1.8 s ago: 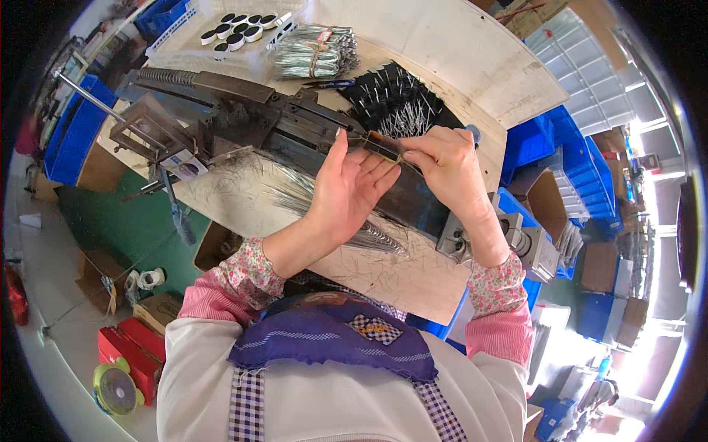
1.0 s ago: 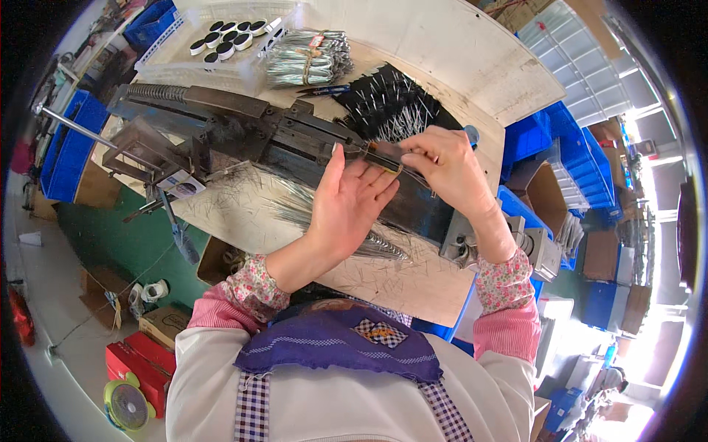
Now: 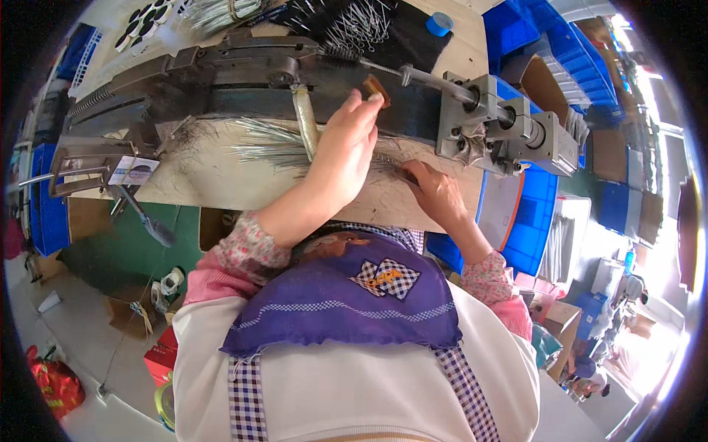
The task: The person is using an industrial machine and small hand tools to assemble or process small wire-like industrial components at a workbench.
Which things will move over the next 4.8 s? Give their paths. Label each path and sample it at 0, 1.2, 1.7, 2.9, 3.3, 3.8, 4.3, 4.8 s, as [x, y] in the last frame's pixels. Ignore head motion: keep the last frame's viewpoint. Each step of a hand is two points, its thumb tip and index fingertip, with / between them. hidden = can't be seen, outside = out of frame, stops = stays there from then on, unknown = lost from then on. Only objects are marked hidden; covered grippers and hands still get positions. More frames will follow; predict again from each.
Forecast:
yellow grooved bristle holder: [377, 91] [376, 95] [376, 95] [376, 95] [376, 95] [376, 95] [431, 135] [415, 34]
flat metal scraper plate: [408, 176] [427, 75] [373, 76] [325, 45] [318, 56] [357, 129] [459, 129] [418, 68]
tape-wrapped clamp lever: [305, 119] [305, 119] [205, 96] [209, 113] [214, 100] [286, 112] stops
wire brush stem: hidden [291, 141] hidden [303, 45] [301, 53] [352, 58] stops
tuft of black bristles: hidden hidden hidden hidden hidden hidden [241, 90] [339, 56]
left hand: [359, 100]/[372, 95] [293, 154]/[304, 151] [157, 132]/[167, 132] [250, 104]/[285, 110] [218, 72]/[259, 73] [185, 141]/[213, 151] [246, 100]/[267, 113] [340, 60]/[352, 77]
right hand: [410, 183]/[409, 169] [429, 85]/[420, 68] [393, 76]/[388, 70] [314, 54]/[317, 44] [319, 60]/[320, 52] [366, 113]/[360, 99] [430, 115]/[442, 117] [429, 39]/[418, 22]

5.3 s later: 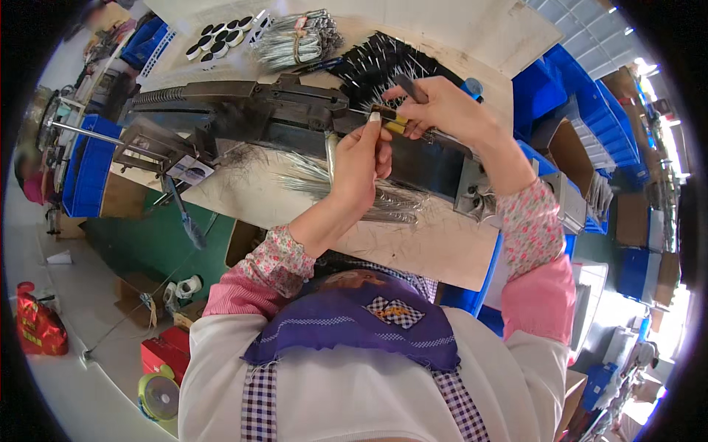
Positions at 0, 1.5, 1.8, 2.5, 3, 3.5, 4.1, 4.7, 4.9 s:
yellow grooved bristle holder: [391, 120] [373, 115] [376, 117] [365, 121] [366, 114] [389, 144] [407, 196] stops
flat metal scraper plate: [410, 88] [365, 127] [383, 112] [362, 123] [393, 173] [414, 209] [438, 209] hidden hidden
tuft of black bristles: [378, 112] hidden [368, 112] [365, 112] [363, 111] [376, 123] stops
left hand: [376, 121]/[389, 136] [335, 111]/[382, 112] [325, 113]/[374, 112] [322, 114]/[376, 113] [321, 106]/[360, 125] [371, 138]/[386, 142] [177, 191]/[205, 171] [199, 200]/[207, 183] [213, 214]/[166, 211]
right hand: [399, 109]/[389, 102] [395, 122]/[386, 114] [403, 115]/[394, 109] [387, 119]/[379, 110] [391, 133]/[389, 118] [428, 215]/[425, 196] [436, 214]/[439, 205] [462, 219]/[464, 215] [515, 208]/[515, 205]

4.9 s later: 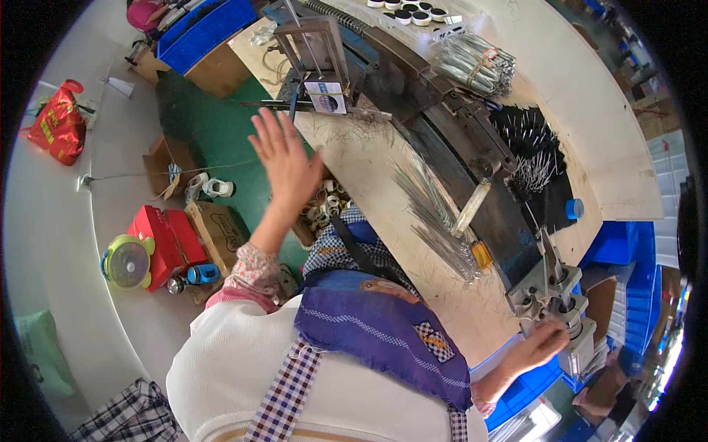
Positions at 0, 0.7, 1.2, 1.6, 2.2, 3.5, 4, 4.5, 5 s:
flat metal scraper plate: hidden hidden [529, 217] [526, 212] [521, 207] [504, 254] [464, 258] hidden hidden
tape-wrapped clamp lever: [471, 207] [471, 207] [475, 201] [464, 192] stops
wire brush stem: [523, 201] [523, 201] [515, 186] [536, 180] hidden hidden hidden hidden hidden
wire brush stem: hidden [505, 277] [483, 213] [501, 210] [520, 206] [520, 191] stops
tuft of black bristles: hidden hidden hidden hidden hidden hidden [348, 102] [519, 224] [510, 183]
left hand: [312, 147]/[275, 112] [468, 279]/[490, 227] [475, 228]/[473, 247] [400, 156]/[383, 182] [510, 217]/[505, 214] [345, 126]/[352, 148] [357, 110]/[366, 121] [515, 218]/[507, 236] [516, 189]/[512, 204]
right hand: [549, 322]/[549, 319] [537, 288]/[540, 282] [538, 230]/[540, 220] [557, 210]/[558, 212] [515, 223]/[527, 217] [498, 270]/[504, 252] [474, 267]/[478, 259] [490, 251]/[497, 244] [500, 247]/[503, 247]

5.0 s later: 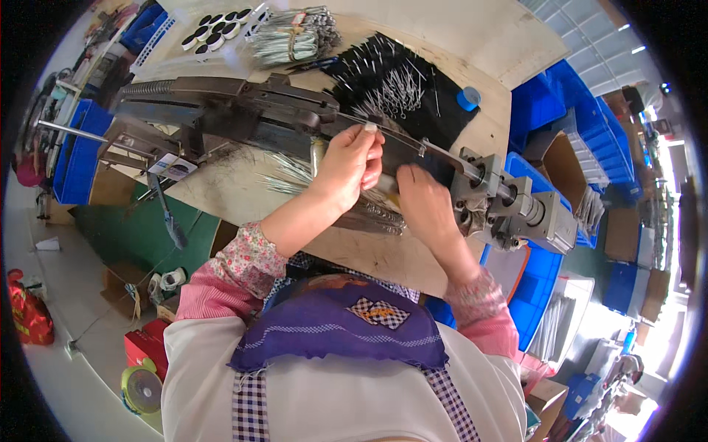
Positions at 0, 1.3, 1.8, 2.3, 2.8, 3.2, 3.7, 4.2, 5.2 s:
yellow grooved bristle holder: hidden [361, 119] [361, 119] [361, 122] [353, 114] [389, 149] [401, 160] stops
flat metal scraper plate: hidden [363, 131] [368, 114] [361, 105] [386, 189] [397, 233] [425, 246] [497, 261] [462, 79]
blue-handled dispenser lever: [175, 231] [175, 231] [175, 231] [175, 231] [175, 231] [175, 231] [156, 236] [163, 240] [163, 240]
wire brush stem: [382, 129] [382, 129] [382, 129] [382, 129] [382, 129] [382, 129] [382, 129] [382, 129] [440, 64]
wire brush stem: hidden hidden hidden hidden hidden hidden hidden [435, 242] [348, 216]
tuft of black bristles: [373, 122] hidden [362, 116] [360, 119] [366, 120] [370, 121] [370, 121] [370, 121] [438, 62]
left hand: [378, 125]/[383, 141] [318, 112]/[378, 116] [313, 114]/[368, 114] [311, 116]/[367, 120] [311, 106]/[349, 127] [367, 144]/[380, 148] [163, 218]/[131, 209] [352, 243]/[356, 178] [315, 205]/[329, 211]
right hand: [408, 184]/[411, 182] [397, 128]/[380, 110] [392, 122]/[385, 114] [396, 121]/[386, 109] [384, 141]/[375, 114] [407, 238]/[402, 219] [413, 247]/[419, 240] [470, 235]/[474, 227] [444, 95]/[451, 97]

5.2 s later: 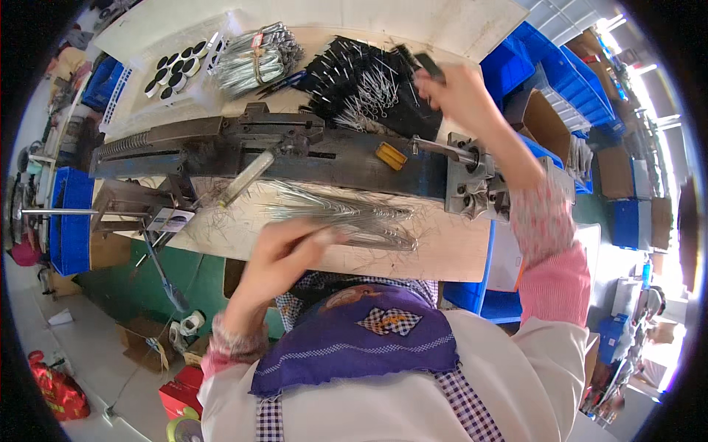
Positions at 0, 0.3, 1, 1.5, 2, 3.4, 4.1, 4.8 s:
yellow grooved bristle holder: [391, 156] [391, 156] [391, 156] [391, 156] hidden [386, 199] [359, 130] [341, 129]
flat metal scraper plate: [429, 66] [434, 102] [343, 124] [345, 122] [344, 138] hidden [376, 97] [357, 105]
tape-wrapped clamp lever: [246, 178] [246, 178] [246, 178] [250, 169] [312, 194] stops
wire brush stem: [354, 229] [395, 150] [326, 127] [328, 121] [348, 139] stops
tuft of black bristles: hidden hidden hidden hidden hidden [375, 136] [347, 123] hidden
left hand: [320, 226]/[334, 229] [395, 160]/[396, 167] [266, 164]/[303, 178] [235, 139]/[274, 139] [313, 205]/[298, 182] [377, 140]/[383, 161] [347, 136]/[364, 149] [301, 130]/[352, 120]
right hand: [416, 87]/[422, 87] [413, 115]/[417, 109] [334, 130]/[331, 121] [334, 129]/[331, 121] [360, 146]/[353, 138] [394, 188]/[396, 179] [368, 121]/[358, 119] [362, 161]/[336, 142]

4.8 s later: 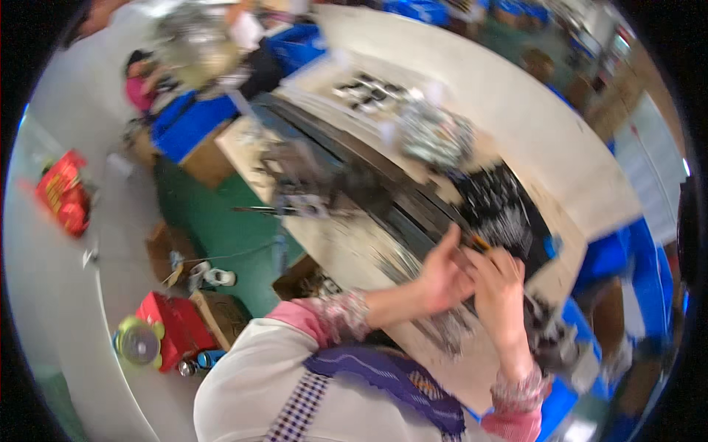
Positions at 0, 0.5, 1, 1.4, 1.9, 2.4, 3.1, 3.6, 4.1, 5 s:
yellow grooved bristle holder: [476, 242] [474, 242] [477, 249] [478, 247] [478, 242] [474, 245] [488, 275] stops
flat metal scraper plate: [497, 233] [486, 232] [481, 242] [481, 244] [472, 250] hidden hidden [497, 363] [545, 356] [534, 255]
blue-handled dispenser lever: [280, 250] [280, 250] [280, 250] [280, 250] [280, 250] [280, 250] [280, 250] [236, 238] [296, 273] [296, 273]
wire brush stem: hidden hidden hidden hidden hidden hidden hidden hidden [502, 335] [405, 297]
tuft of black bristles: hidden hidden [478, 247] [480, 245] [478, 246] [477, 246] [487, 259] [487, 259] [487, 259] hidden
left hand: [452, 225]/[489, 242] [444, 219]/[482, 246] [450, 228]/[485, 245] [449, 225]/[483, 246] [445, 225]/[480, 246] [440, 223]/[474, 247] [488, 294]/[486, 278] [243, 243]/[222, 216] [427, 332]/[445, 280] [387, 252]/[390, 256]
right hand: [478, 276]/[472, 252] [504, 245]/[501, 234] [494, 251]/[489, 242] [499, 259]/[495, 249] [495, 258]/[488, 248] [489, 270]/[494, 244] [467, 352]/[473, 345] [487, 352]/[488, 354] [521, 338]/[523, 330] [522, 258]/[522, 261]

